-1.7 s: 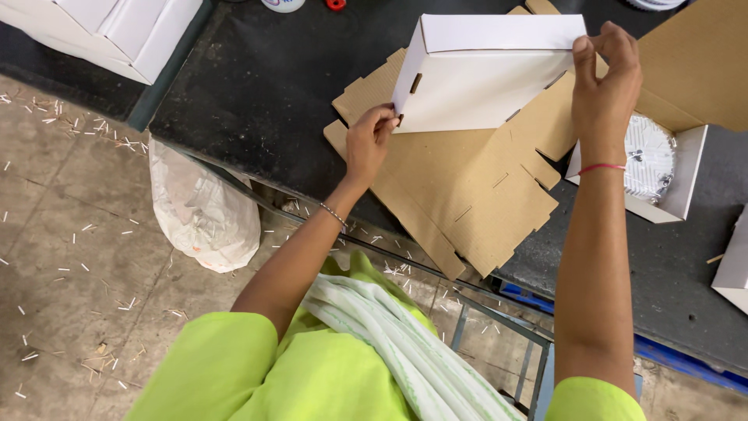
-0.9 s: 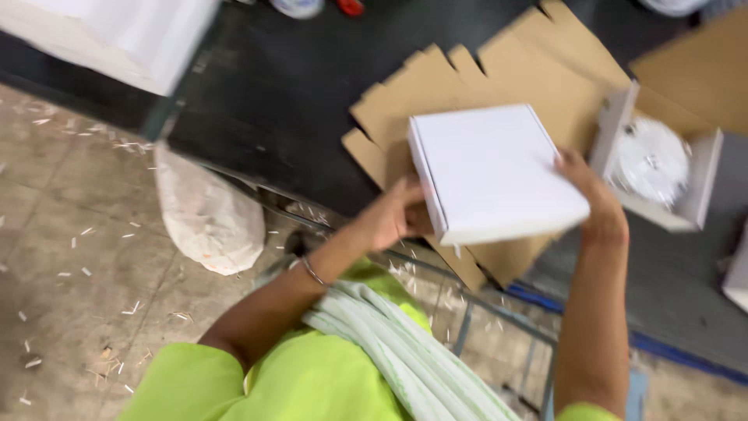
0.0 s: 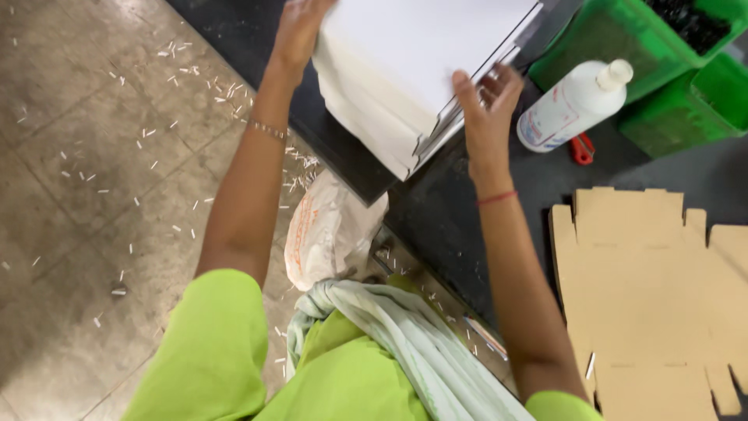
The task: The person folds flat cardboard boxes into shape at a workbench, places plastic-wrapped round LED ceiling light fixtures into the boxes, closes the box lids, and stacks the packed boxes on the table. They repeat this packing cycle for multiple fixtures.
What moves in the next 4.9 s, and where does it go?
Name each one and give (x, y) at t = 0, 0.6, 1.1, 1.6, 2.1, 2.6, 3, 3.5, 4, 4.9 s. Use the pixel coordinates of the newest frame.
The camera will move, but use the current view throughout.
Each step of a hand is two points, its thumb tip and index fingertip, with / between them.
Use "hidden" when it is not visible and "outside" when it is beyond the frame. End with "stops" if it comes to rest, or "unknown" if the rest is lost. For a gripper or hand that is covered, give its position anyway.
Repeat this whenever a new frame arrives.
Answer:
white cardboard box: (415, 53) (408, 52) (360, 15) stops
white cardboard box: outside outside outside outside outside outside (673, 336) (683, 343) (711, 356) (705, 360)
right hand: (459, 73)/(503, 50) (410, 151)/(461, 112) (445, 195)/(478, 163) outside outside outside (701, 383)/(708, 385) outside outside outside/(705, 387)

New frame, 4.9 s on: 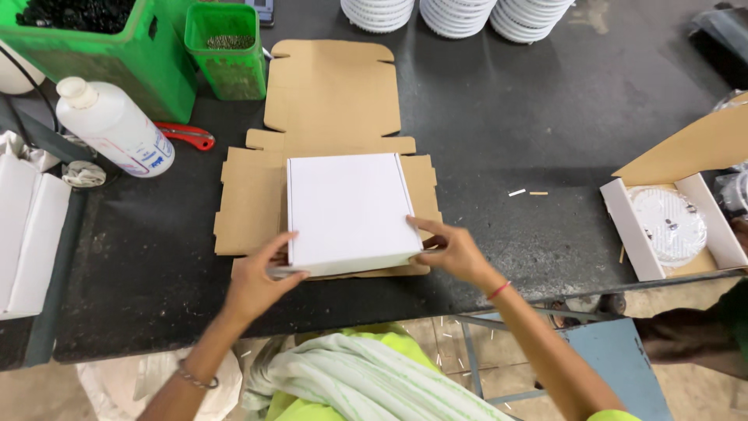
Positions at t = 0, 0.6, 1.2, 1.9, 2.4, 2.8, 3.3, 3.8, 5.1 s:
white cardboard box: (351, 213) (338, 137) (341, 137) (328, 132) (335, 133) (350, 153) (342, 215) outside hidden
left hand: (305, 273)/(294, 228) (285, 127)/(271, 103) (281, 68)/(276, 74) (282, 90)/(273, 82) (284, 135)/(279, 130) (280, 157)/(273, 153) (300, 278)/(268, 255) outside unknown
right hand: (416, 257)/(410, 213) (429, 127)/(427, 98) (433, 79)/(431, 81) (432, 96)/(436, 86) (438, 121)/(428, 118) (523, 15)/(484, 39) (408, 191)/(395, 194) (40, 184)/(44, 129) (335, 227)/(343, 211)

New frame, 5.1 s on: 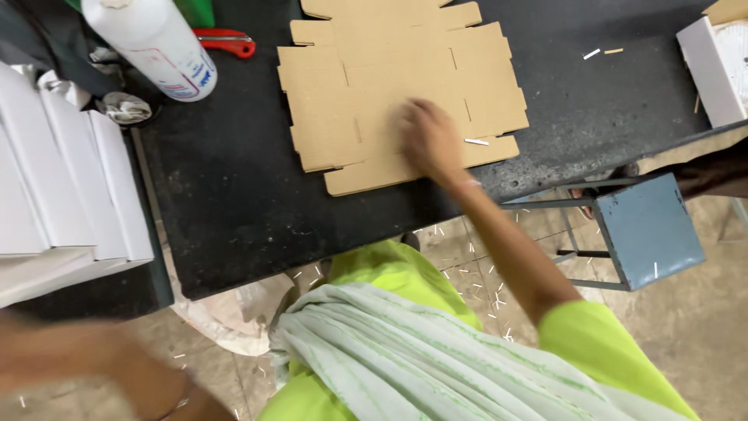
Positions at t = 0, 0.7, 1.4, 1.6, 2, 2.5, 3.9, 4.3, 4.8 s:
white cardboard box: (719, 68) (719, 68) (713, 77) (630, 86) (467, 86) (457, 103) (450, 106) (454, 66) (437, 53)
flat brown cardboard box blanks: (400, 82) (409, 88) (401, 86) (412, 92) (405, 140) stops
right hand: (401, 128)/(405, 109) (492, 102)/(504, 87) (653, 88)/(670, 74) (581, 75)/(594, 67) (406, 100)/(415, 88) (539, 4)/outside (511, 170)/(506, 116) (553, 67)/(538, 17) (555, 34)/outside

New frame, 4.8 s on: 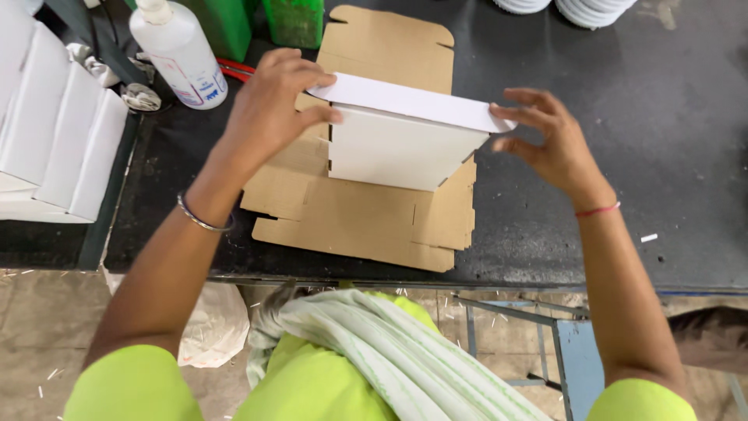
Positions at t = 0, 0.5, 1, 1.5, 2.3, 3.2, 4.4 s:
white cardboard box: (403, 134) (406, 129) (407, 129) (407, 135) (406, 136) (387, 126) (383, 124)
left hand: (335, 110)/(325, 82) (343, 55)/(340, 53) (346, 59)/(342, 58) (343, 133)/(337, 104) (305, 157)/(304, 155) (319, 161)/(314, 156) (410, 259)/(420, 256)
right hand: (497, 148)/(496, 113) (501, 98)/(502, 89) (503, 107)/(508, 92) (479, 151)/(486, 129) (432, 76)/(438, 94) (415, 69)/(428, 86) (413, 77)/(427, 94)

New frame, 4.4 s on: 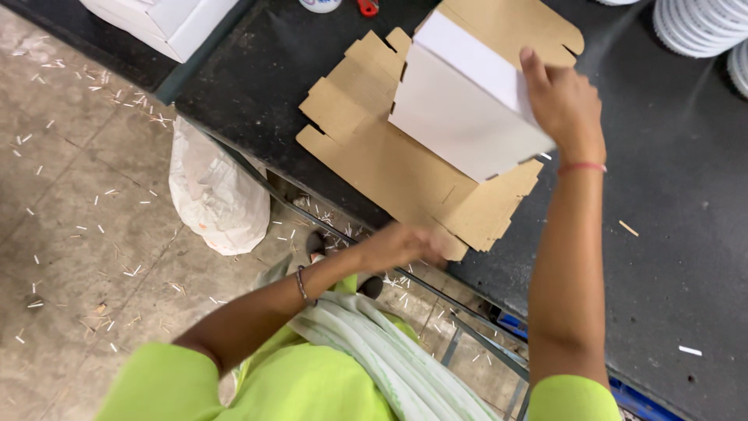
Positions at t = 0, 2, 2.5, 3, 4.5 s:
white cardboard box: (470, 99) outside outside hidden hidden
left hand: (429, 231)/(440, 237) outside outside outside outside
right hand: (523, 54)/(530, 84) outside outside outside outside

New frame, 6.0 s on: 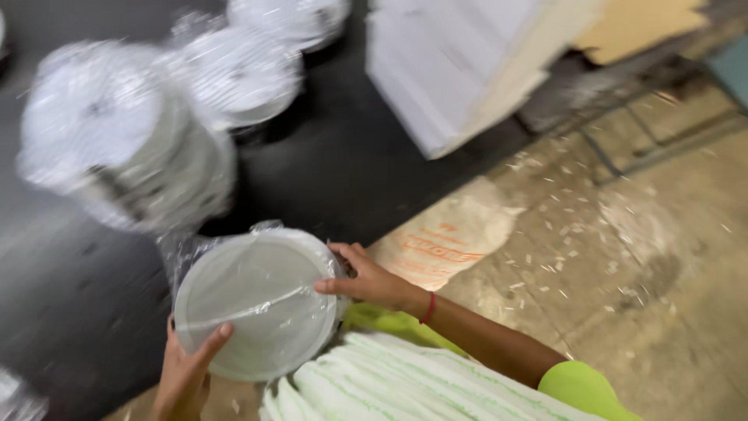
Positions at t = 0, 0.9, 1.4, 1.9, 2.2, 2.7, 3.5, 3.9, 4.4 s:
flat brown cardboard box blanks: (643, 26) (643, 26) (643, 26) (643, 26) (643, 26) (643, 26) outside outside outside
stack of plastic-wrapped round white light fixtures: (257, 304) (561, 266) (660, 240) (634, 94) (502, 57) (481, 64) (427, 95) stops
left hand: (225, 328)/(206, 302) (577, 244)/(558, 214) (699, 203)/(650, 182) (628, 71)/(603, 68) (534, 5)/(502, 9) (555, 3)/outside (566, 32)/(544, 25) (580, 51)/(559, 47) (568, 43)/(553, 49)
right hand: (323, 288)/(326, 251) (595, 289)/(568, 269) (679, 256)/(643, 245) (683, 76)/(648, 74) (569, 45)/(542, 36) outside outside (683, 5)/outside outside

